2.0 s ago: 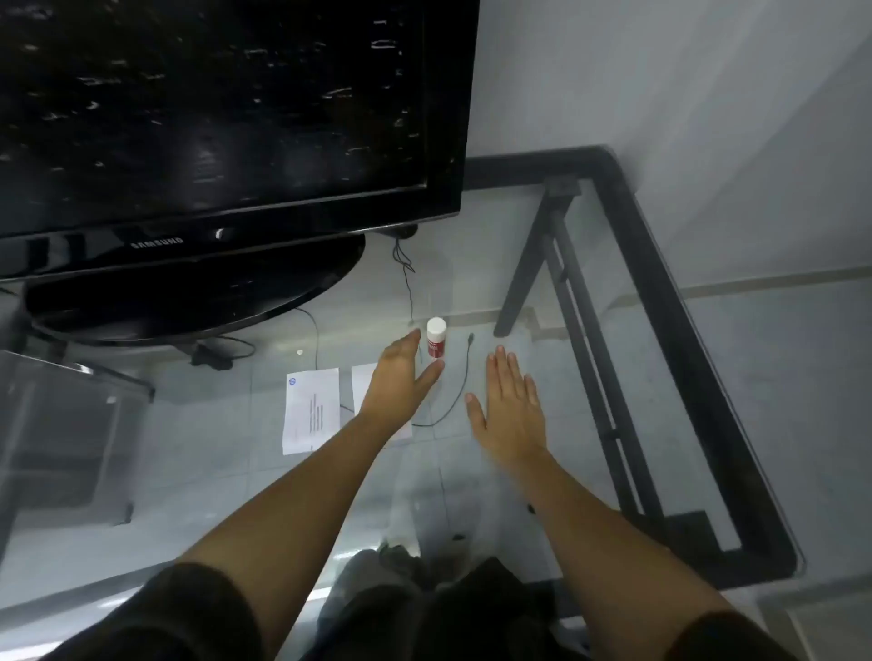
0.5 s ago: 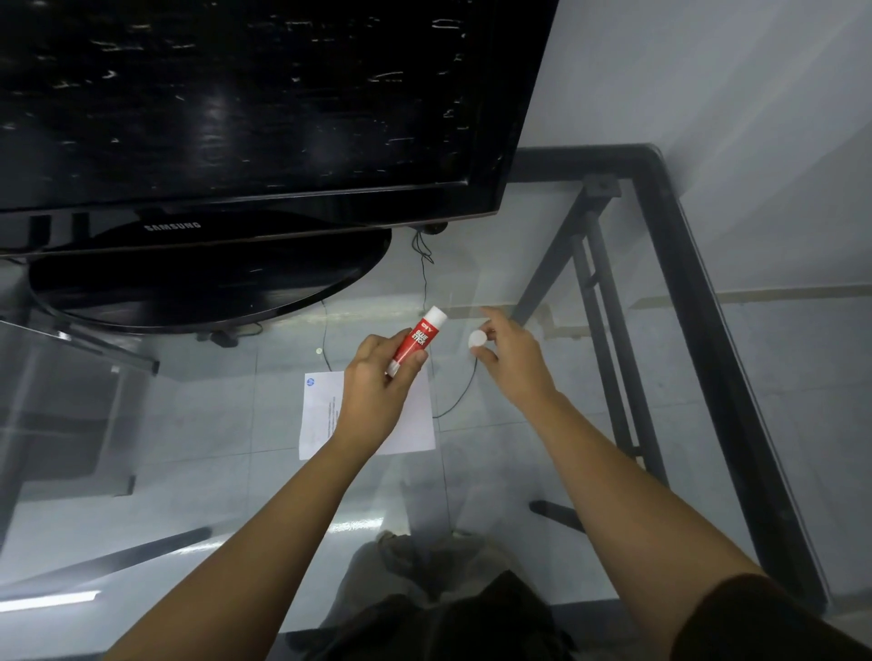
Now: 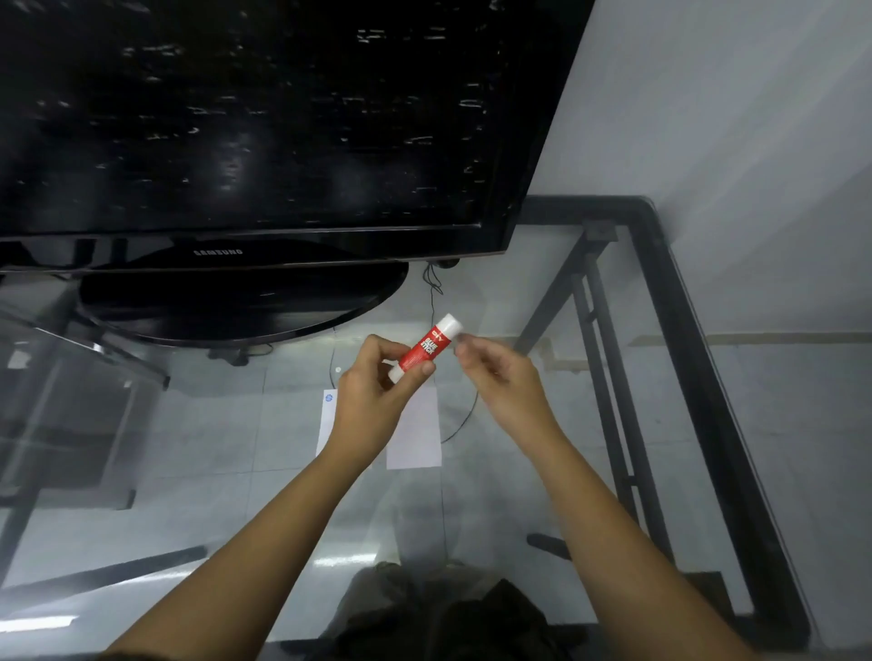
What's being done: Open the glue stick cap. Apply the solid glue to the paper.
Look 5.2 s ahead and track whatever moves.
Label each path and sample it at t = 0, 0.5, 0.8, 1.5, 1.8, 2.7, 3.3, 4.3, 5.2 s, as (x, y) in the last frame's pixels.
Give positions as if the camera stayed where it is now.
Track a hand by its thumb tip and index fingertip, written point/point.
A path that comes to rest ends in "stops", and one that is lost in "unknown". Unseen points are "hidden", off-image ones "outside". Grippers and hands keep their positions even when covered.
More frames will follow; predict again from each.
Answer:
red and white glue stick: (426, 348) (437, 361) (432, 360) (427, 355) (426, 352) (390, 357) (360, 388) (399, 436) (401, 381)
left hand: (430, 360)/(411, 354) (397, 364)/(414, 376) (412, 394)/(398, 384) (412, 391)/(391, 368) (403, 385)/(385, 369) (376, 388)/(370, 365) (344, 392)/(350, 389) (407, 447)/(405, 431) (411, 394)/(404, 389)
right hand: (454, 347)/(449, 337) (450, 344)/(438, 358) (448, 345)/(432, 353) (441, 339)/(433, 339) (438, 337)/(435, 337) (408, 393)/(434, 345) (431, 447)/(437, 396) (432, 456)/(442, 395) (435, 454)/(441, 396)

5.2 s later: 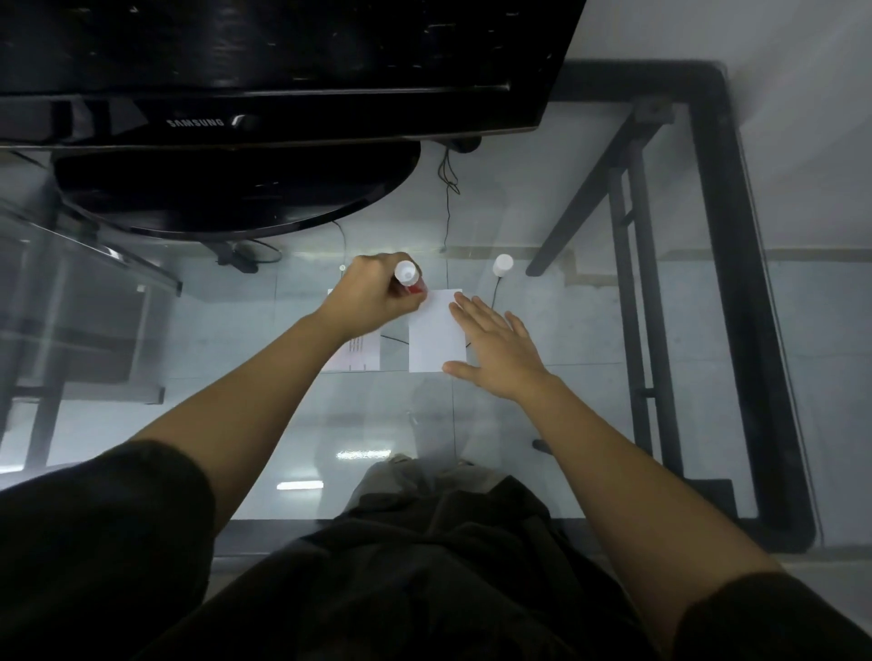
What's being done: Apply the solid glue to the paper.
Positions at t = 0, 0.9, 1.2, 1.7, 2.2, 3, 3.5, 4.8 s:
red and white glue stick: (410, 279) (427, 334) (423, 280) (425, 271) (435, 285) (450, 299) (447, 274) (436, 323)
left hand: (421, 295)/(413, 288) (432, 346)/(428, 332) (432, 301)/(426, 293) (433, 296)/(427, 285) (441, 305)/(432, 293) (454, 320)/(447, 307) (454, 305)/(444, 292) (438, 345)/(436, 332)
right hand: (446, 359)/(454, 300) (459, 358)/(455, 298) (460, 357)/(460, 296) (461, 357)/(465, 298) (460, 357)/(466, 297) (462, 357)/(483, 296) (461, 357)/(482, 296) (460, 358)/(473, 299)

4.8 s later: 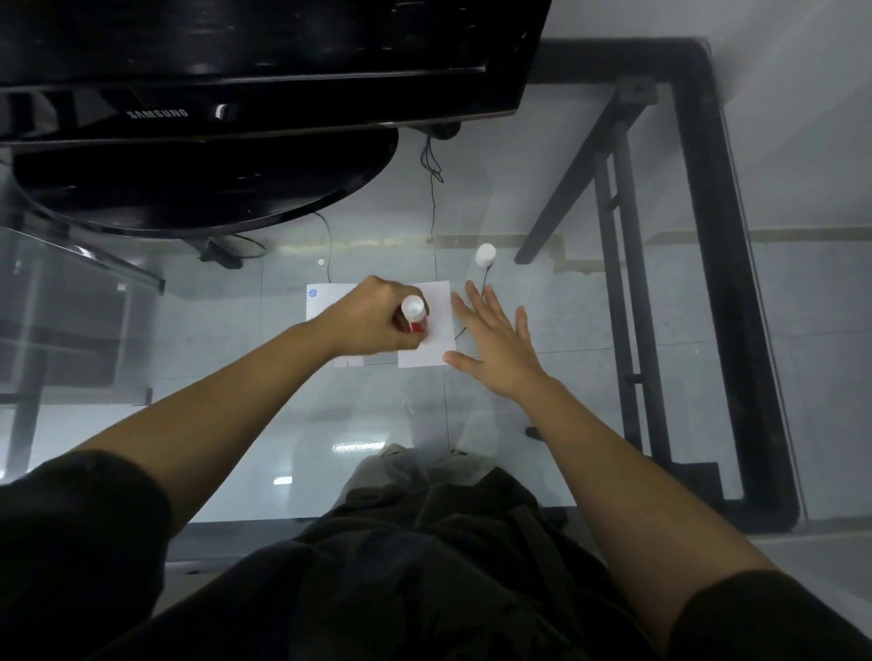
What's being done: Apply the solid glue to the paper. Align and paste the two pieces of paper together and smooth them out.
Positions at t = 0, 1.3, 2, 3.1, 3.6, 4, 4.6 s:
red and white glue stick: (416, 316) (408, 222) (453, 218) stops
blank white paper: (428, 324) (428, 324) (428, 324) (430, 314) (464, 310) (495, 310) (489, 305)
printed paper with blue logo: (328, 308) (328, 308) (328, 308) (328, 308) (324, 340) (395, 344) (390, 329)
left hand: (420, 339)/(418, 325) (411, 229)/(411, 224) (461, 241)/(451, 202) (421, 296)/(407, 268) (334, 322)/(344, 309) (399, 342)/(402, 321) (407, 266)/(415, 279)
right hand: (445, 350)/(457, 290) (443, 350)/(455, 291) (441, 349)/(455, 292) (444, 300)/(451, 295) (483, 293)/(486, 287) (513, 300)/(519, 278) (471, 316)/(472, 306)

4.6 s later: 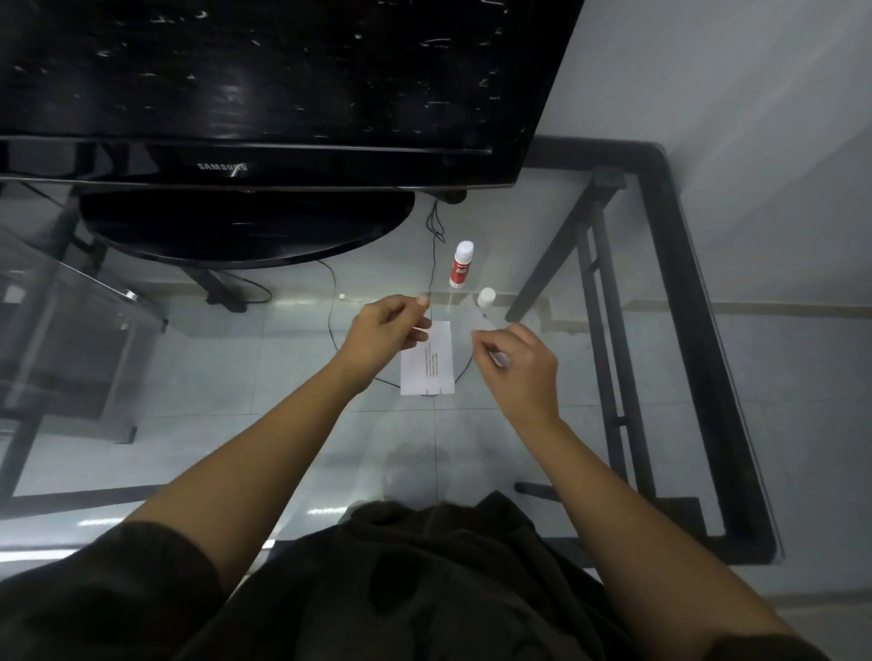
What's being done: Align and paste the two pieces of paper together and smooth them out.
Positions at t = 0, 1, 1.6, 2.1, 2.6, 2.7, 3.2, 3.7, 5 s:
blank white paper: (492, 334) (433, 369) (428, 356) stops
left hand: (425, 296)/(429, 309) (409, 345)/(393, 329) (408, 332)/(390, 326) (405, 328)/(388, 326) (406, 328)/(386, 322) (406, 328)/(385, 321) (410, 330)/(382, 323) (408, 387)/(384, 376) (416, 371)/(411, 331)
right hand: (477, 343)/(478, 334) (451, 338)/(456, 334) (448, 329)/(456, 326) (447, 329)/(455, 329) (445, 327)/(460, 324) (445, 328)/(461, 323) (434, 372)/(443, 322) (431, 375)/(442, 322) (430, 398)/(431, 353)

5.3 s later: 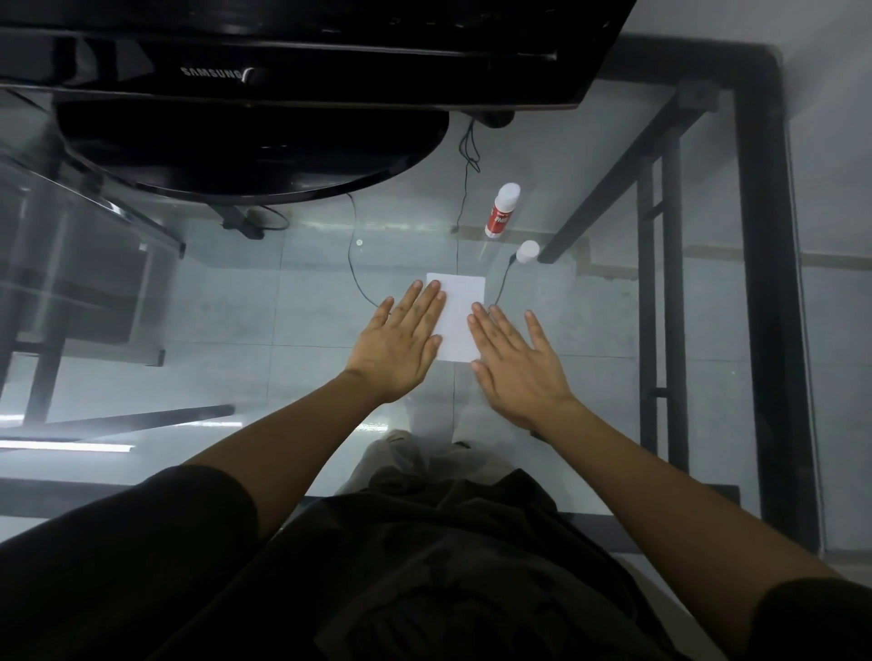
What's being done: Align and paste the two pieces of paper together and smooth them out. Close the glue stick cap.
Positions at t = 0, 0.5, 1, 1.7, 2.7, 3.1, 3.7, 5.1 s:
red and white glue stick: (501, 213) (501, 213) (501, 213) (501, 213) (501, 213) (501, 213) (501, 213) (493, 233)
left hand: (439, 334)/(436, 287) (437, 334)/(434, 288) (438, 333)/(435, 288) (439, 328)/(442, 283) (448, 338)/(429, 281) (446, 340)/(425, 284) (446, 336)/(423, 282) (476, 250)/(475, 254)
right hand: (469, 357)/(471, 309) (480, 342)/(480, 294) (471, 323)/(478, 276) (469, 343)/(481, 287) (466, 344)/(479, 285) (467, 343)/(479, 284) (485, 332)/(503, 283) (499, 231)/(475, 245)

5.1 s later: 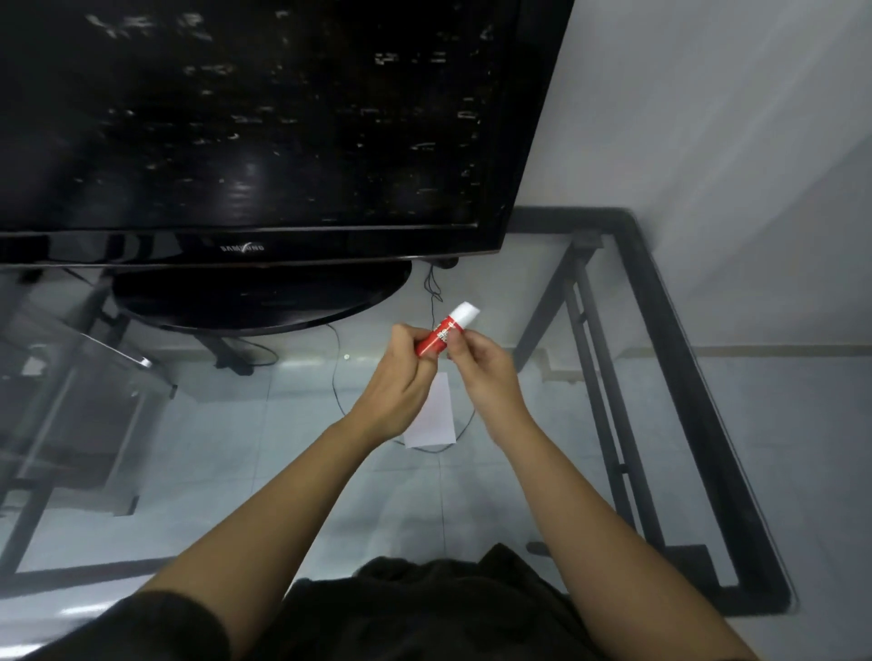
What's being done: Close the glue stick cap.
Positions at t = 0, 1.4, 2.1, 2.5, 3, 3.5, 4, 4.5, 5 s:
red and white glue stick: (444, 331) (441, 279) (433, 276) (422, 278) (447, 291) (451, 286) (463, 285) (476, 345) (478, 352)
white glue stick cap: (480, 351) (480, 351) (480, 351) (478, 353) (494, 270) (496, 272) (505, 272) (484, 327) (486, 338)
left hand: (433, 343)/(433, 346) (399, 276)/(421, 324) (430, 308)/(411, 288) (415, 307)/(395, 289) (439, 317)/(424, 298) (435, 310)/(427, 280) (450, 308)/(442, 280) (393, 361)/(378, 334) (385, 382)/(368, 352)
right hand: (446, 327)/(433, 341) (446, 274)/(443, 271) (457, 276)/(448, 278) (477, 350)/(475, 330) (486, 272)/(489, 258) (492, 276)/(495, 253) (482, 279)/(484, 263) (471, 341)/(476, 329) (470, 355)/(479, 339)

